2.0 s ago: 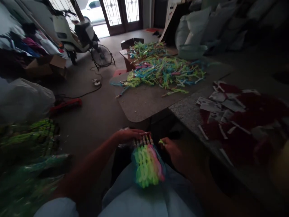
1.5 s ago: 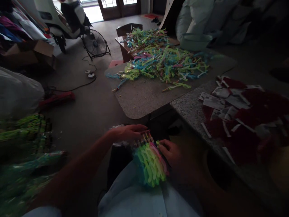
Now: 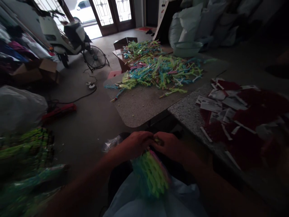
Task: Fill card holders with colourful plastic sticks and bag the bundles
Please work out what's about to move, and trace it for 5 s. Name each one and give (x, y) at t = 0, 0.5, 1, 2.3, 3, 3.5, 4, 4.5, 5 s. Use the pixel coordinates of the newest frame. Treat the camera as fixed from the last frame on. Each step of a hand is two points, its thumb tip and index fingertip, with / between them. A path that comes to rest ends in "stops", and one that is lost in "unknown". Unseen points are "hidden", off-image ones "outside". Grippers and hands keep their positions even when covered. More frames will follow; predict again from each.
short yellow-green plastic stick: (157, 140) (160, 138) (154, 140) (151, 133) (148, 141) (147, 139) (145, 140) (146, 142) (149, 134)
left hand: (152, 140)/(156, 139) (148, 135)/(149, 137) (151, 136)/(150, 139) (143, 135)/(144, 132) (146, 144)/(143, 142) (143, 144)/(139, 141) (144, 144)/(140, 140) (145, 144)/(142, 141) (143, 137)/(141, 137)
right hand: (152, 143)/(154, 143) (162, 132)/(157, 131) (154, 134)/(151, 140) (152, 135)/(146, 135) (150, 143)/(143, 145) (148, 142)/(144, 148) (148, 143)/(141, 142) (149, 146)/(148, 152) (149, 138)/(148, 140)

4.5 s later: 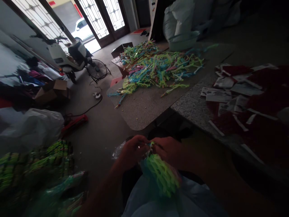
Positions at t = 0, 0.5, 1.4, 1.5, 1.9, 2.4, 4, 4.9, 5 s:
card holder with colourful plastic sticks: (160, 174) (159, 174) (158, 168) (158, 168) (158, 168) (158, 168) (141, 171) stops
short yellow-green plastic stick: (152, 144) (153, 136) (149, 126) (149, 127) (155, 110) (159, 96) stops
long yellow-green plastic stick: (172, 90) (172, 90) (172, 90) (172, 90) (172, 90) hidden (169, 140) (171, 148) (172, 153)
left hand: (149, 147)/(147, 143) (146, 140)/(146, 140) (143, 128)/(141, 133) (146, 129)/(143, 134) (150, 109)/(149, 114) (141, 138)/(142, 132) (137, 145)/(140, 144) (142, 148)/(145, 145) (142, 153)/(145, 146)
right hand: (154, 148)/(154, 155) (152, 141)/(152, 142) (154, 134)/(153, 123) (151, 137)/(152, 123) (150, 114)/(149, 110) (164, 97)/(163, 96) (153, 147)/(158, 150) (162, 150)/(156, 152) (162, 152)/(156, 150)

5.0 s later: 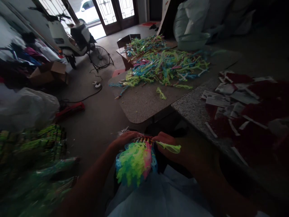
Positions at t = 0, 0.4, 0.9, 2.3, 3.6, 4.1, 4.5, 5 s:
card holder with colourful plastic sticks: (136, 160) (137, 161) (138, 169) (132, 147) hidden (131, 162) (132, 164) (133, 166)
long yellow-green plastic stick: (168, 146) (162, 152) (155, 166) (182, 132) (162, 129) (153, 126) (149, 133) (154, 141)
left hand: (138, 144)/(141, 138) (139, 139)/(143, 139) (140, 139)/(145, 140) (134, 139)/(135, 137) unknown
right hand: (158, 145)/(152, 142) (160, 145)/(152, 145) (157, 150)/(150, 147) (159, 138)/(158, 138) (154, 144)/(159, 144) (155, 145)/(156, 143) (155, 151)/(155, 150) (155, 154)/(151, 151)

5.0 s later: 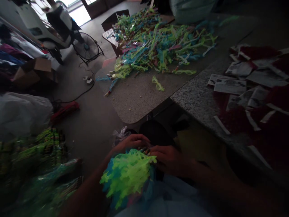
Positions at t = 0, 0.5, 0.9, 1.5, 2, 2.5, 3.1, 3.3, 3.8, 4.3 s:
card holder with colourful plastic sticks: (129, 176) (131, 173) (129, 176) (131, 170) (128, 167) (129, 170) (132, 169) (131, 172) (129, 171) (129, 166)
long yellow-green plastic stick: (147, 159) (150, 162) (149, 173) (152, 160) (152, 148) (150, 159) (171, 112) (159, 78) (171, 130) (157, 145)
small silver stick tip: hidden hidden hidden hidden hidden hidden (164, 126) (157, 98) (152, 92) (152, 92)
left hand: (147, 144)/(150, 144) (147, 144)/(150, 144) (148, 150)/(146, 151) (150, 149)/(147, 150) (150, 148)/(145, 149) (150, 150)/(147, 150) (150, 150)/(147, 149) (151, 150)/(147, 150) (147, 149)/(144, 149) (148, 148)/(146, 149)
right hand: (153, 163)/(148, 160) (155, 162)/(150, 160) (155, 164)/(148, 160) (155, 162)/(150, 160) (153, 161)/(155, 161) (154, 163)/(149, 160) (164, 128)/(166, 130) (157, 101)/(158, 103) (153, 150)/(152, 148) (153, 159)/(154, 160)

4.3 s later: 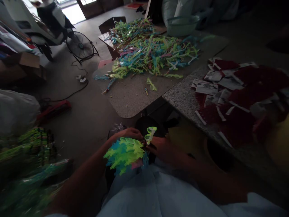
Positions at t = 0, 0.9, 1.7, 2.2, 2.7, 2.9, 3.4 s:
card holder with colourful plastic sticks: (126, 154) (125, 153) (125, 153) (126, 147) (141, 134) (148, 128) (135, 134)
long yellow-green plastic stick: (150, 135) (146, 133) (148, 129) (149, 132) (165, 129) (163, 122) (149, 132)
right hand: (147, 147)/(148, 148) (146, 147)/(147, 147) (147, 144)/(147, 143) (148, 145)/(148, 144) (153, 143)/(152, 143) stops

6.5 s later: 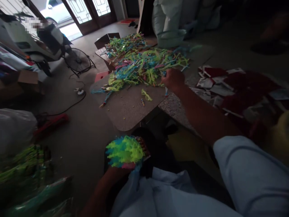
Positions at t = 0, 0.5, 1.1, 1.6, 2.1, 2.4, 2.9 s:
card holder with colourful plastic sticks: hidden (128, 150) (130, 150) (131, 149) (135, 149) (138, 148) (135, 148)
blue plastic stick: (166, 89) (170, 99) (168, 97) (164, 136) (164, 147) (159, 151) (156, 158)
right hand: (164, 74)/(173, 76) (166, 88)/(169, 87) (172, 104)/(175, 106) (151, 152)/(153, 154) (154, 158)/(156, 160) (153, 159)/(153, 159) (154, 161)/(151, 159)

